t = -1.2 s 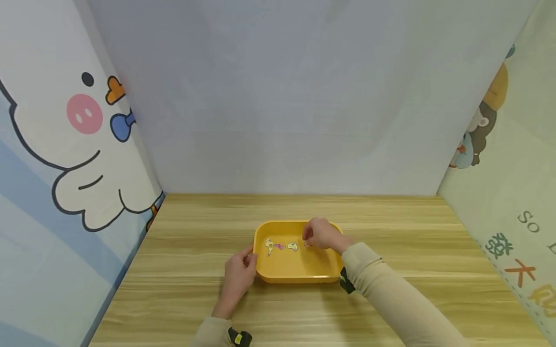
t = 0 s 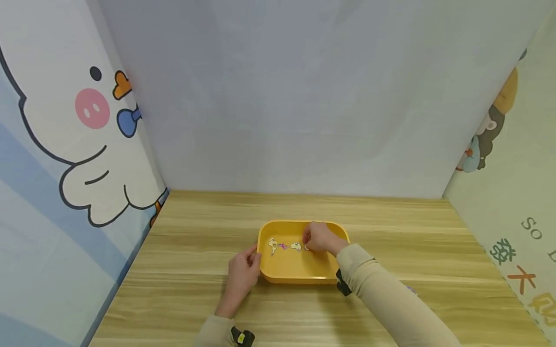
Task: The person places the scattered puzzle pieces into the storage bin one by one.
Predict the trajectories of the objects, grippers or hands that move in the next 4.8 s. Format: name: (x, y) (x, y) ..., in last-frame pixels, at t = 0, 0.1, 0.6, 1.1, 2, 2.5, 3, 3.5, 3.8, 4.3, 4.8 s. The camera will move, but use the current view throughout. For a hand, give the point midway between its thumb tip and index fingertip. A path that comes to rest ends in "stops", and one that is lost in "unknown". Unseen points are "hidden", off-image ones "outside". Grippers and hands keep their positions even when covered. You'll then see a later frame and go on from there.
right hand: (300, 241) (300, 242) (300, 241) (299, 240) (307, 235) (324, 230) (342, 237) (359, 259) (362, 266) (368, 285) (365, 285)

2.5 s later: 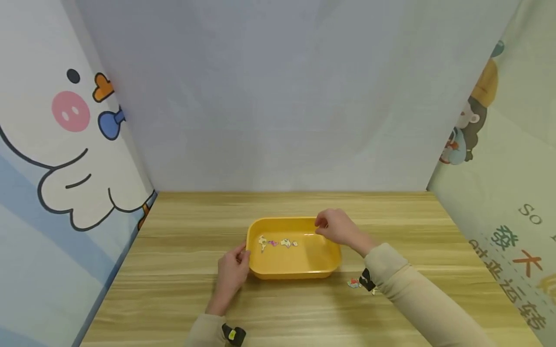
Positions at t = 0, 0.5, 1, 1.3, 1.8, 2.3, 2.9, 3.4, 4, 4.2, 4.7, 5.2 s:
small green puzzle piece: hidden (361, 283) (361, 283) (361, 283) (361, 283) (361, 283) (358, 280) (356, 274) (350, 244) (341, 236) (325, 230) (311, 234)
right hand: (311, 225) (329, 231) (345, 252) (349, 259) (355, 277) (353, 277) (352, 273) (349, 268) (340, 238) (332, 230) (318, 225) (304, 230)

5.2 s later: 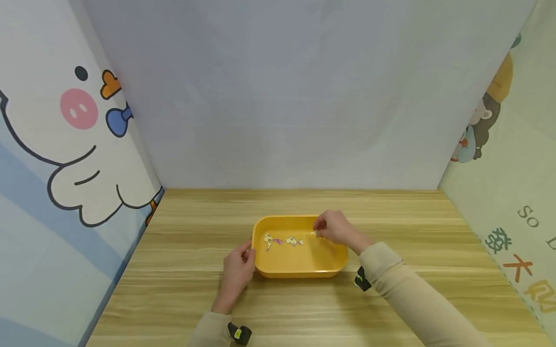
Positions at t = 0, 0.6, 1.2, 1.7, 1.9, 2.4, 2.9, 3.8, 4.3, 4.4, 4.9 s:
small green puzzle piece: (317, 233) (313, 237) (309, 240) stops
right hand: (311, 229) (307, 231) (303, 232) (304, 234) (304, 235) (303, 234) (303, 235) (310, 233) (317, 234) (319, 235) (337, 243)

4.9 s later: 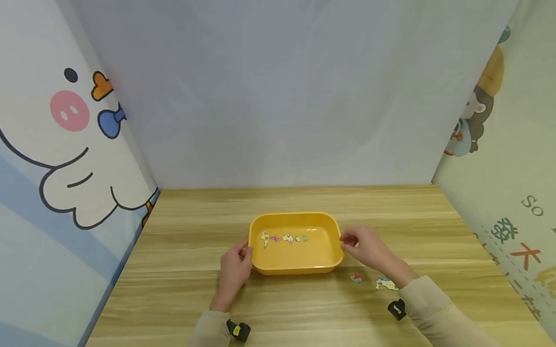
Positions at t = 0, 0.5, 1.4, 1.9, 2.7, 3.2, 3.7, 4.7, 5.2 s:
red and blue puzzle piece: (356, 278) (356, 278) (357, 278) (356, 277) (359, 277) (363, 265) (361, 256) (342, 239) (332, 233)
right hand: (334, 240) (342, 254) (347, 271) (349, 271) (350, 269) (353, 257) (352, 249) (334, 231) (325, 227)

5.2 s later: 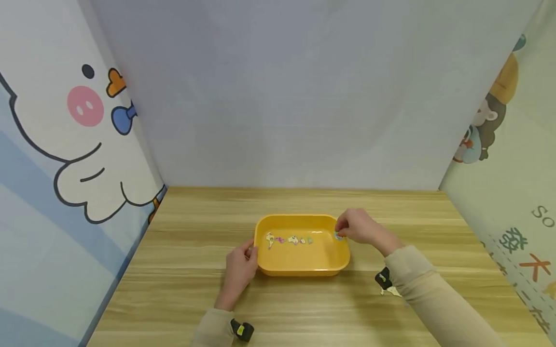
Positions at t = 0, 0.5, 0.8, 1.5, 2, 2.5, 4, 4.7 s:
red and blue puzzle piece: (338, 236) (331, 237) (328, 238) (322, 241) stops
right hand: (331, 230) (323, 231) (320, 233) (316, 233) (314, 236) (314, 235) (317, 231) (340, 220)

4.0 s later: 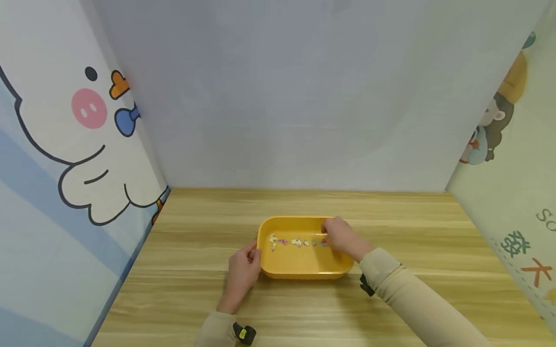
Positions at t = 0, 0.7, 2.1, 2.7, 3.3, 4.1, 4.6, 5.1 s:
right hand: (320, 233) (343, 222) (379, 257) (390, 274) (389, 276) (394, 274) stops

